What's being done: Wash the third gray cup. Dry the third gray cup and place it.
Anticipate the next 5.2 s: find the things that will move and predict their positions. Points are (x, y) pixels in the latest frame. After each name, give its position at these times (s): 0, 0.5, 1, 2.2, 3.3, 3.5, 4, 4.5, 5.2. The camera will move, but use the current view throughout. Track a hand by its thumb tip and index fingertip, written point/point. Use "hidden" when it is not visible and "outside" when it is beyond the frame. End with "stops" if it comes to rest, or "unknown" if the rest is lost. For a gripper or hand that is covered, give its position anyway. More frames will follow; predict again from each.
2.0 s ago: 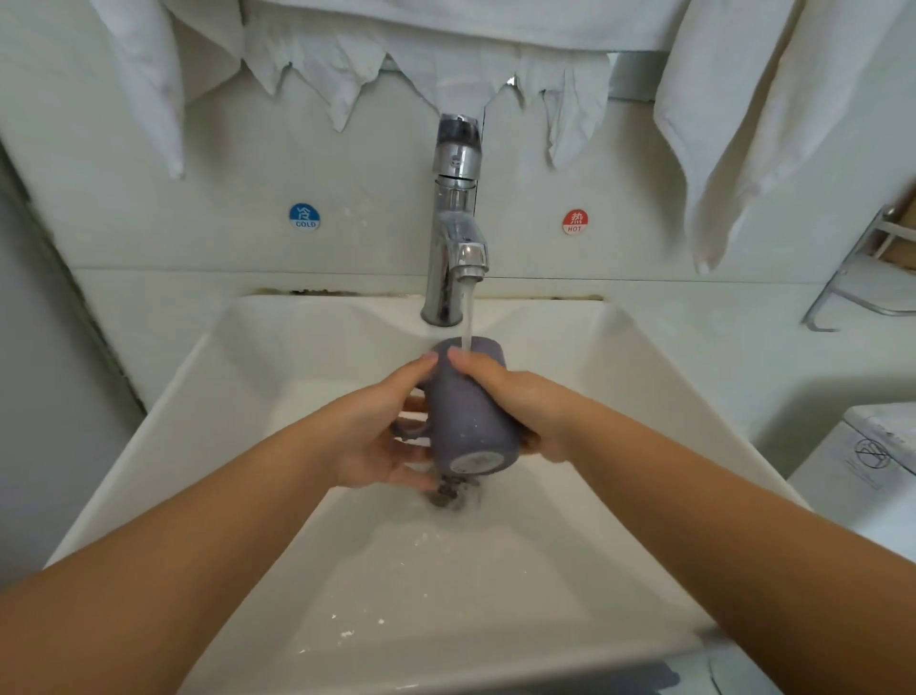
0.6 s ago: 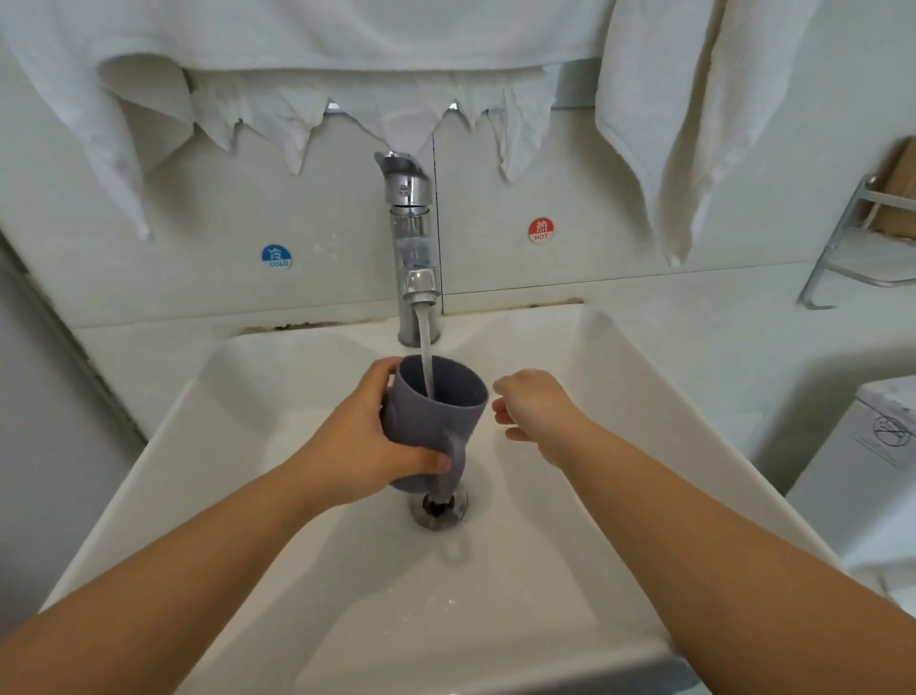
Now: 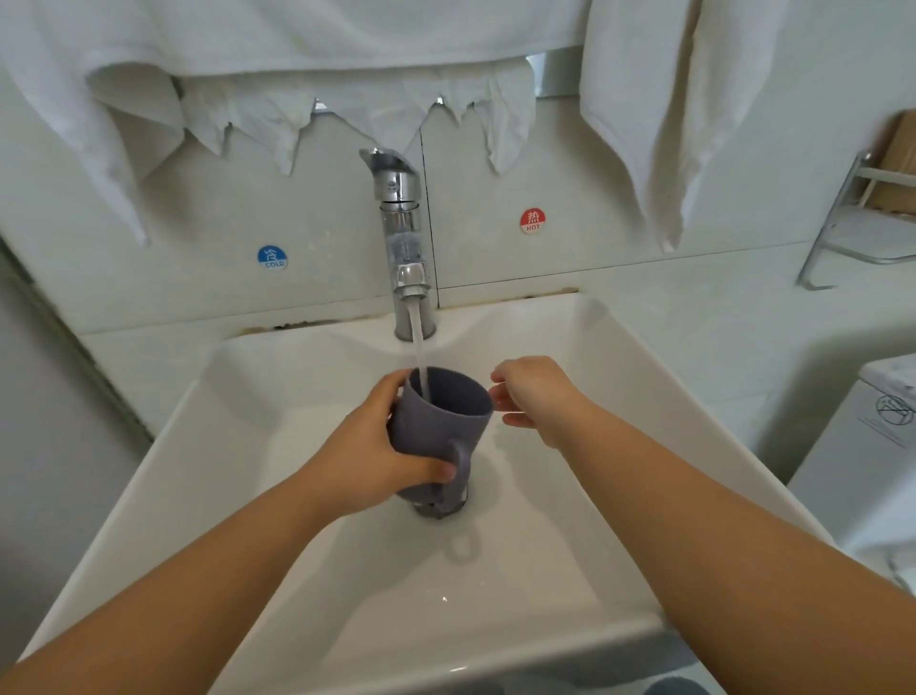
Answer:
gray-purple mug: (438, 433) (381, 415) (418, 417) (353, 428) (600, 320) (677, 228) outside outside outside
chrome faucet lever: (389, 166) (389, 166) (389, 166) (385, 185) (396, 179) (396, 179) hidden hidden hidden
left hand: (455, 469)/(432, 372) (322, 444)/(407, 386) (345, 453)/(442, 397) (319, 435)/(399, 387) (649, 310)/(587, 289) (735, 214)/(667, 198) outside outside outside
right hand: (503, 375)/(492, 382) (497, 386)/(497, 393) (497, 385)/(491, 395) (433, 248)/(379, 164) (655, 248)/(619, 299) (734, 171)/(685, 215) outside outside unknown

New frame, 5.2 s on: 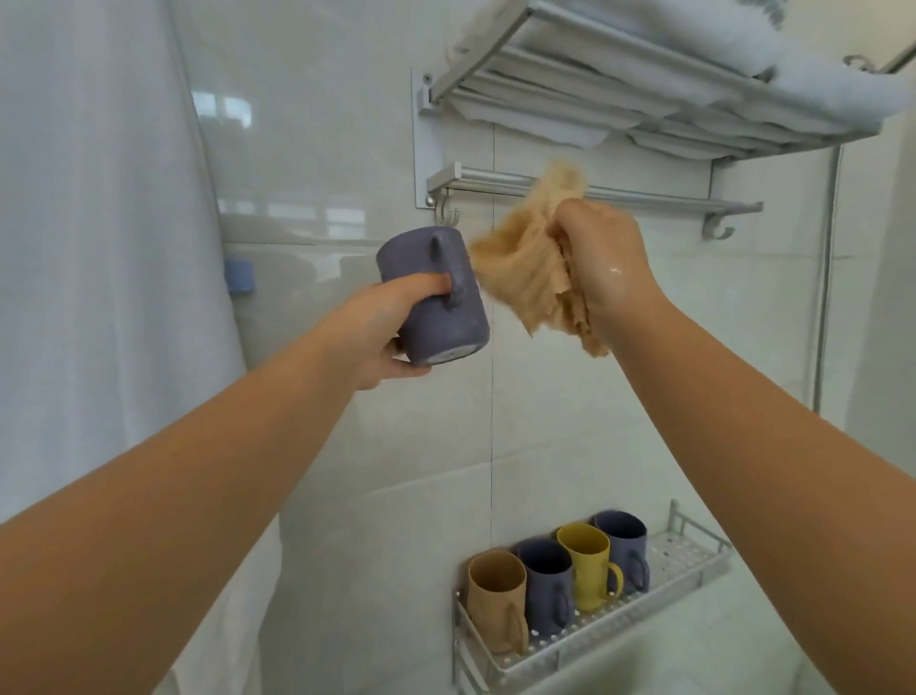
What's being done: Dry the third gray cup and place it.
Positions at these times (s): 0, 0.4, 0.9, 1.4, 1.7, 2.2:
gray-purple mug: (434, 295) (407, 300) (393, 286) (417, 307) (398, 310) (402, 318)
tan cloth: (537, 265) (441, 338) (407, 339) (464, 321) (428, 351) (413, 386)
left hand: (457, 285)/(437, 288) (438, 257)/(451, 308) (410, 234)/(415, 297) (418, 245)/(421, 289) (415, 258)/(424, 310) (396, 278)/(418, 307)
right hand: (552, 227)/(564, 236) (442, 253)/(454, 273) (440, 247)/(425, 245) (470, 243)/(424, 263) (454, 258)/(422, 280) (426, 291)/(400, 311)

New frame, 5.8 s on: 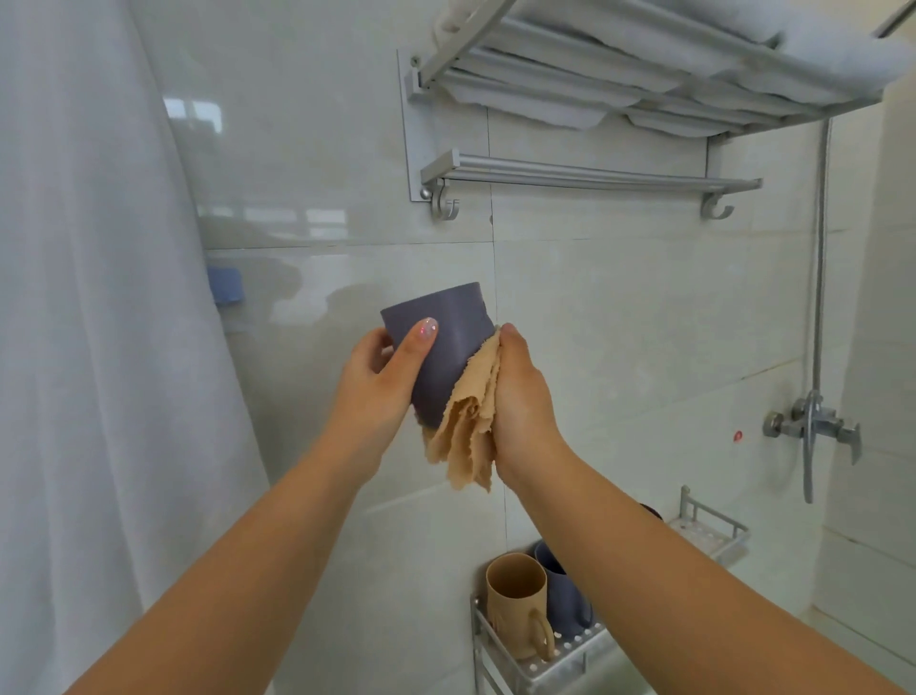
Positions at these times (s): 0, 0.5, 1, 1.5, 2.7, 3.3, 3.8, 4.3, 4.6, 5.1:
gray-purple mug: (441, 348) (442, 378) (430, 381) (416, 374) (418, 350) (423, 373) (433, 397) (445, 406) (431, 425) (445, 417)
tan cloth: (469, 408) (495, 369) (491, 388) (484, 391) (480, 413) (470, 456) (466, 480) (469, 479) (500, 518) (487, 504)
left hand: (438, 317)/(429, 333) (464, 361)/(482, 349) (449, 340)/(455, 333) (426, 341)/(447, 333) (436, 321)/(398, 311) (465, 398)/(410, 320) (460, 452)/(445, 378) (469, 445)/(455, 392) (453, 487)/(465, 405) (478, 462)/(461, 397)
right hand: (493, 330)/(453, 357) (507, 284)/(474, 301) (484, 308)/(475, 329) (464, 294)/(453, 325) (483, 352)/(468, 353) (479, 409)/(473, 412) (450, 421)/(453, 449) (439, 429)/(440, 436) (457, 480)/(475, 486) (461, 443)/(474, 441)

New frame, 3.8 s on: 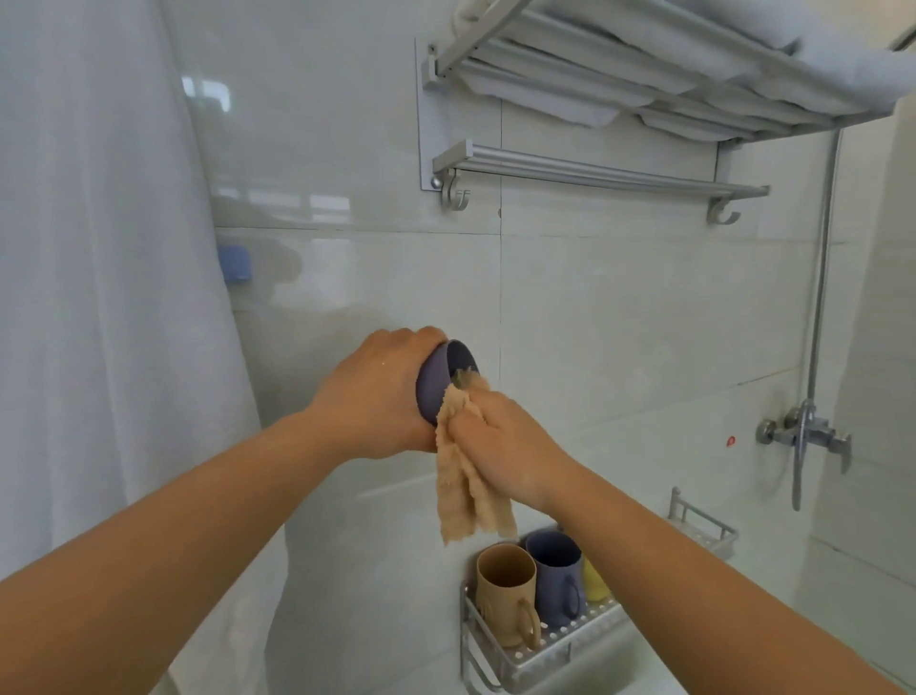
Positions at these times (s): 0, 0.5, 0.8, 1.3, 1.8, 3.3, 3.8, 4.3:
gray-purple mug: (435, 384) (447, 393) (433, 411) (447, 404) (439, 405) (435, 392) (438, 412) (406, 451)
tan cloth: (465, 466) (468, 465) (497, 504) (485, 490) (505, 489) (450, 459) (468, 467) (465, 502)
left hand: (460, 439)/(448, 366) (469, 432)/(457, 380) (451, 472)/(467, 393) (477, 449)/(463, 386) (462, 472)/(452, 395) (449, 453)/(448, 389) (462, 464)/(454, 390) (417, 477)/(451, 471)
right hand: (451, 408)/(454, 435) (441, 415)/(442, 421) (456, 465)/(474, 472) (461, 430)/(475, 428) (446, 427)/(486, 442) (440, 385)/(457, 414) (445, 405)/(452, 420) (439, 441)/(455, 445)

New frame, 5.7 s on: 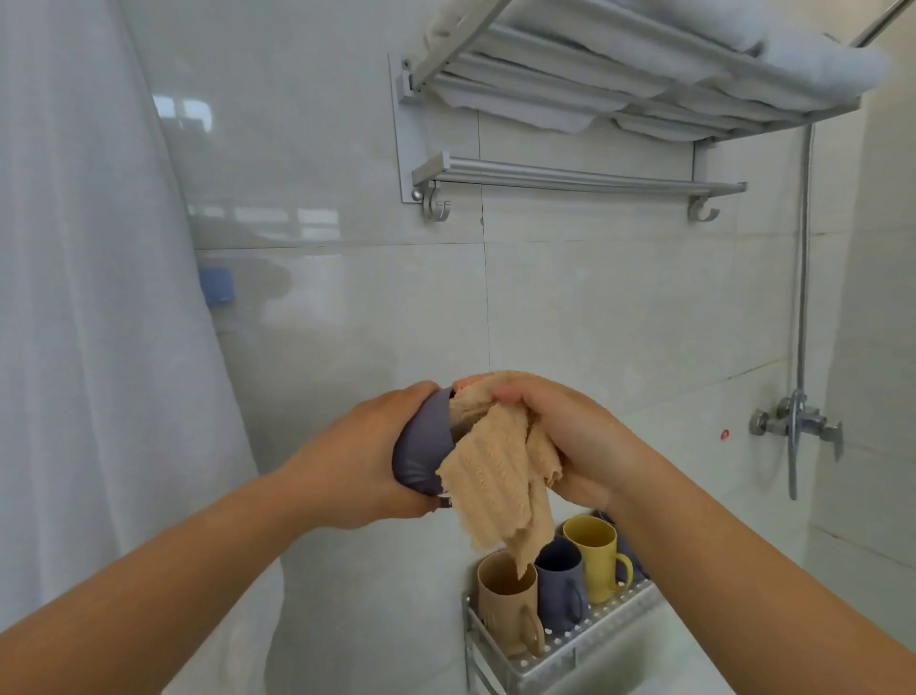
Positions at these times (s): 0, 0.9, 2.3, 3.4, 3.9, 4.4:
gray-purple mug: (424, 447) (443, 459) (461, 455) (452, 440) (392, 431) (409, 484)
tan cloth: (497, 466) (474, 506) (488, 508) (483, 478) (495, 419) (444, 508)
left hand: (450, 501)/(456, 418) (451, 510)/(468, 421) (451, 518)/(459, 437) (447, 486)/(449, 394) (400, 482)/(392, 408) (397, 544)/(417, 475)
right hand: (487, 387)/(461, 392) (434, 511)/(443, 509) (437, 485)/(419, 479) (432, 425)/(425, 457) (503, 364)/(493, 380) (382, 524)/(389, 530)

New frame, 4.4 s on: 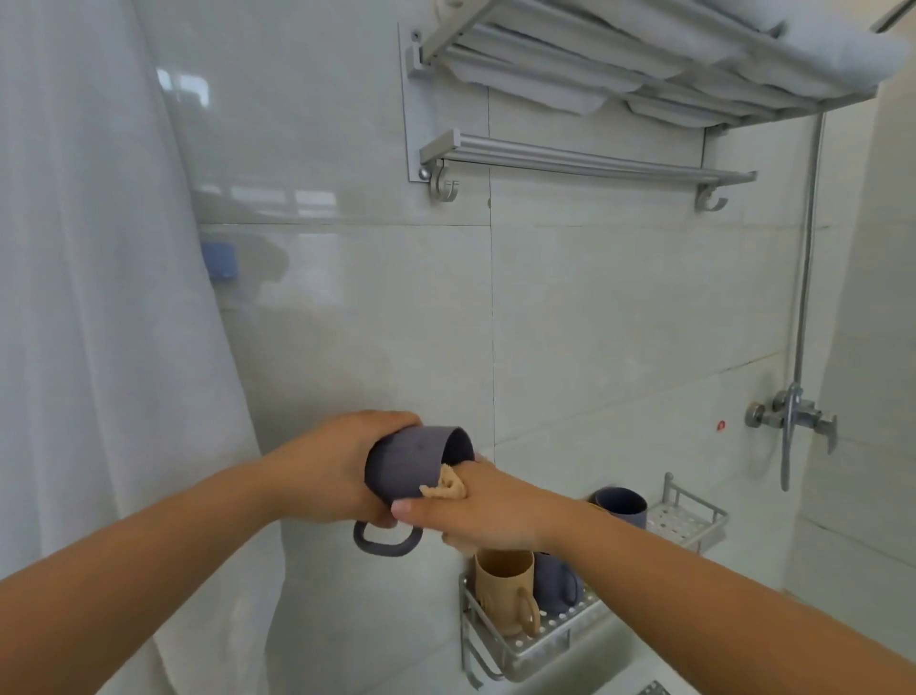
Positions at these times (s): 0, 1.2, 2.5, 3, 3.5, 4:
gray-purple mug: (415, 464) (641, 461) (675, 484) (672, 465) hidden hidden
tan cloth: (448, 490) (699, 493) (706, 480) (568, 415) (415, 466) (376, 450)
left hand: (400, 525)/(421, 457) (672, 483)/(642, 447) (662, 476)/(649, 469) (562, 412)/(554, 413) (411, 424)/(386, 384) (371, 379)/(395, 368)
right hand: (387, 504)/(393, 511) (670, 432)/(672, 451) (698, 446)/(700, 454) (581, 373)/(580, 378) (397, 386)/(399, 396) (419, 368)/(386, 355)

